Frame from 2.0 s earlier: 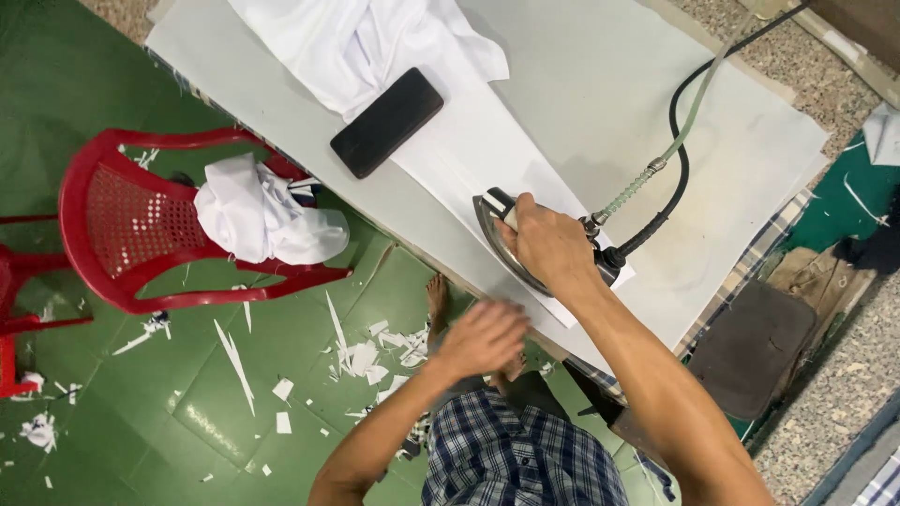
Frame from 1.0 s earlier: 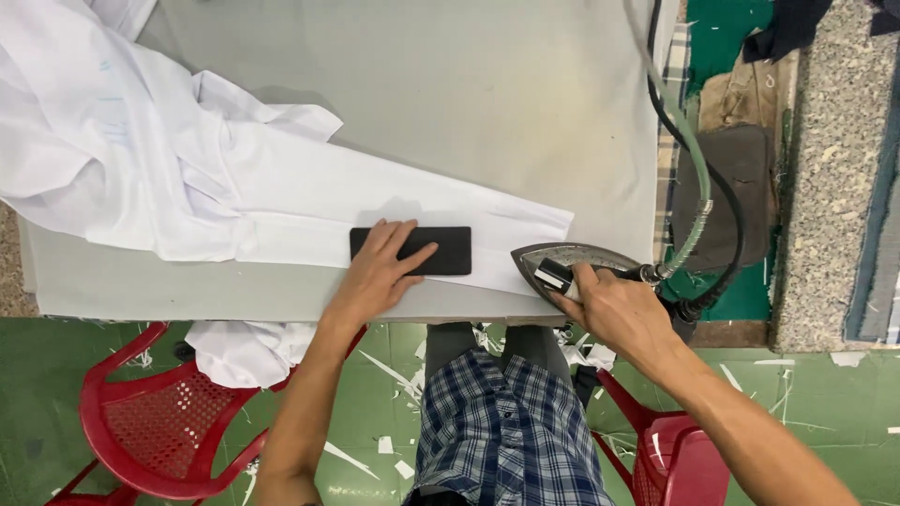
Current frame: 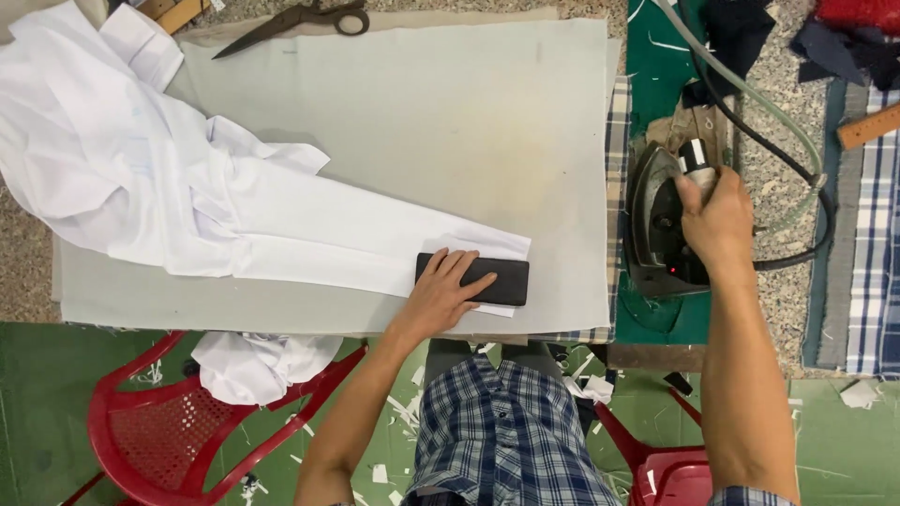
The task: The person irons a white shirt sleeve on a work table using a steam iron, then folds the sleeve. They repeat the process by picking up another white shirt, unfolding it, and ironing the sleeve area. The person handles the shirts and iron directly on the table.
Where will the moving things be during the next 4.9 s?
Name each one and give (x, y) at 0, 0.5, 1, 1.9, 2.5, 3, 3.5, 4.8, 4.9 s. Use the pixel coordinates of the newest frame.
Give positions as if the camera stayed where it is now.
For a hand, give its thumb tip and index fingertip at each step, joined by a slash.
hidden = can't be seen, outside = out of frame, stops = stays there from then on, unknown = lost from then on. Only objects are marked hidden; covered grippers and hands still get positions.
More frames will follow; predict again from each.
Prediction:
steam iron: (672, 222) (674, 222) (635, 226) stops
black pressing block: (472, 278) (502, 153) (468, 157) hidden hidden hidden hidden (439, 159) (440, 151)
white shirt: (176, 183) (176, 183) (176, 183) (174, 180) hidden hidden hidden outside outside
white shirt: (260, 365) (260, 365) (260, 365) (260, 365) (260, 365) (260, 365) (266, 346) (158, 243) (209, 242)
left hand: (476, 299)/(493, 273) (504, 185)/(526, 140) (196, 253)/(155, 251) (123, 340)/(106, 332) (178, 399)/(179, 394) (204, 464)/(210, 460) (199, 481)/(198, 472) (105, 251)/(97, 254) (172, 271)/(179, 257)
right hand: (682, 187)/(718, 180) (655, 260)/(688, 220) (416, 225)/(412, 195) (138, 185)/(87, 101) unknown

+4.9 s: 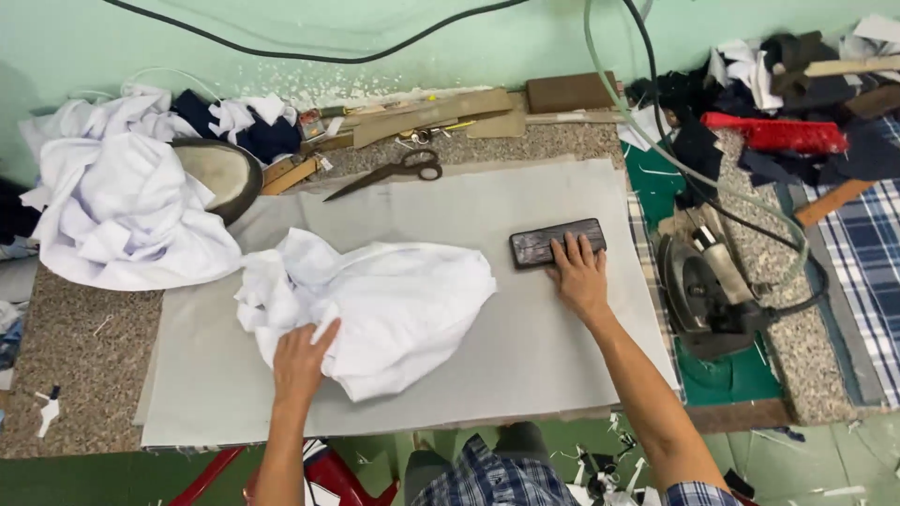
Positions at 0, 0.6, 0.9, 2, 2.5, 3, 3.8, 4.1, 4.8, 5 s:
black pressing block: (557, 243) (588, 241) stops
white shirt: (368, 309) (359, 287) (354, 287) (369, 301) (379, 308) (383, 313) (306, 252) (371, 282) (404, 289) (410, 292)
large tailor scissors: (394, 170) (417, 168) (426, 141) stops
left hand: (323, 338)/(336, 323) (332, 312)/(342, 302) (328, 314)/(342, 304) (333, 298)/(325, 272) (375, 337)/(381, 321) (513, 315)/(513, 308) (100, 195)/(126, 199) (188, 248)/(168, 248) (307, 258)/(317, 261) (312, 286)/(309, 266)
right hand: (548, 269)/(553, 240) (416, 182)/(412, 167) (424, 157)/(422, 128) (483, 292)/(491, 274) (555, 291)/(546, 271) (535, 295)/(529, 259) (484, 236)/(477, 228) (543, 208)/(532, 199) (385, 353)/(409, 312) (374, 343)/(390, 301)

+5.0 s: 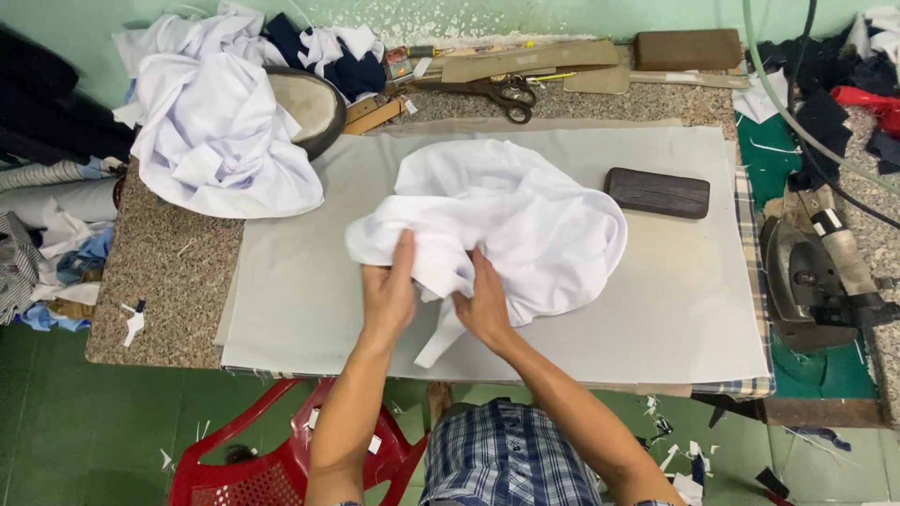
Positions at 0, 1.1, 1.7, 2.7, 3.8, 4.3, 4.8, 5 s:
white shirt: (499, 236) (525, 274) (553, 274) (273, 129) (340, 261) (383, 264) (375, 275) (364, 289)
left hand: (407, 225)/(396, 207) (401, 235)/(380, 202) (509, 332)/(515, 322) unknown
right hand: (449, 292)/(465, 250) (672, 272)/(691, 262) (514, 283)/(510, 300) (666, 242)/(662, 243) (650, 307)/(650, 303) (668, 302)/(672, 288) (634, 335)/(623, 325) (670, 315)/(659, 308)

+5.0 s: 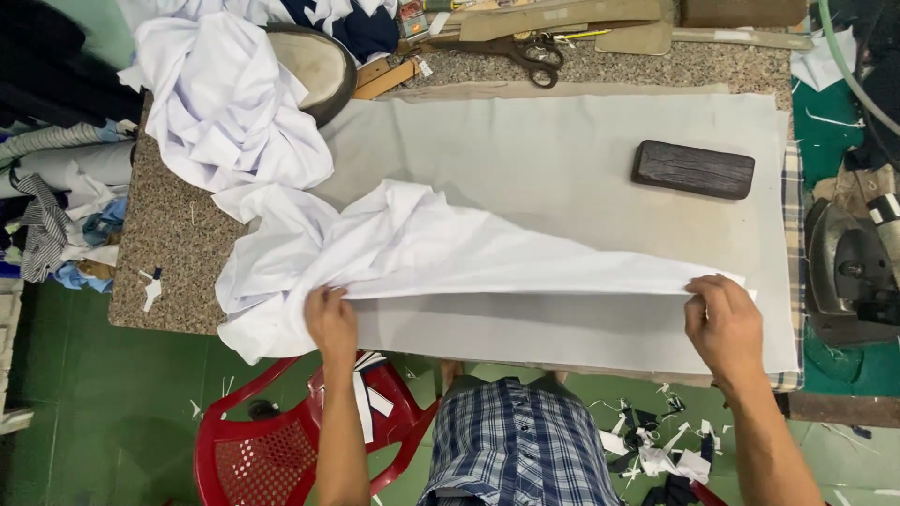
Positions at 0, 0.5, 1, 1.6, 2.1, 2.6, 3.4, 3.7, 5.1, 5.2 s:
white shirt: (373, 260) (366, 293) (383, 254) (370, 263) (375, 258) (370, 259) (356, 256) (349, 230) (308, 53) (308, 95)
left hand: (332, 303)/(339, 288) (292, 201)/(305, 184) (443, 260)/(445, 257) (438, 252)/(438, 244) (438, 250)/(433, 248) (420, 246)/(418, 253) (368, 222)/(379, 221) (338, 181)/(348, 184) unknown
right hand: (697, 298)/(686, 290) (677, 320)/(655, 319) (668, 315)/(671, 306) (677, 316)/(676, 316) (678, 314)/(676, 312) (671, 313)/(669, 312) (665, 299)/(659, 296) (628, 280)/(626, 278) (680, 101)/(675, 95) (693, 167)/(688, 165)

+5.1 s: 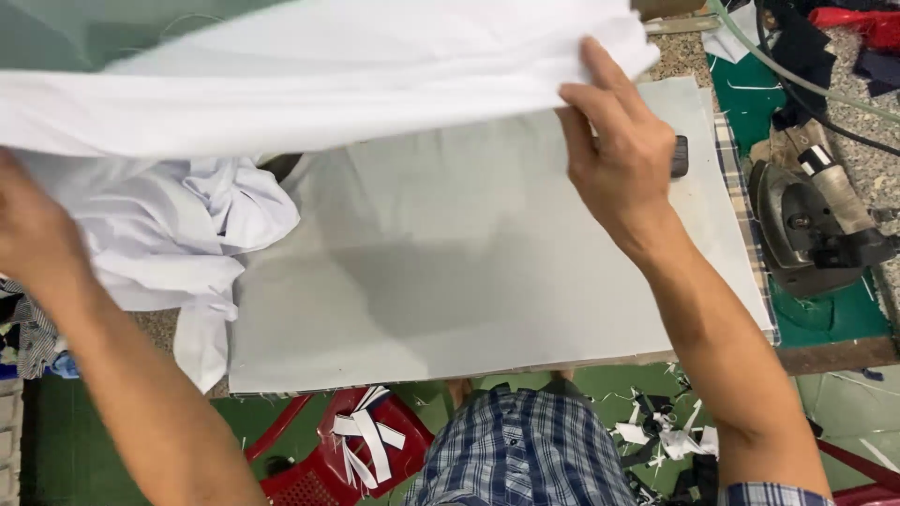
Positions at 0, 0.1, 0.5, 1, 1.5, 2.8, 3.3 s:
white shirt: (239, 119) (255, 154) (287, 238) (281, 238) (300, 241) (343, 258) (314, 240)
right hand: (569, 102)/(563, 98) (606, 156)/(600, 155) (594, 297)/(591, 292) (600, 352)/(601, 343) (595, 275)/(604, 258) (599, 309)/(596, 270) (475, 290)/(471, 278)

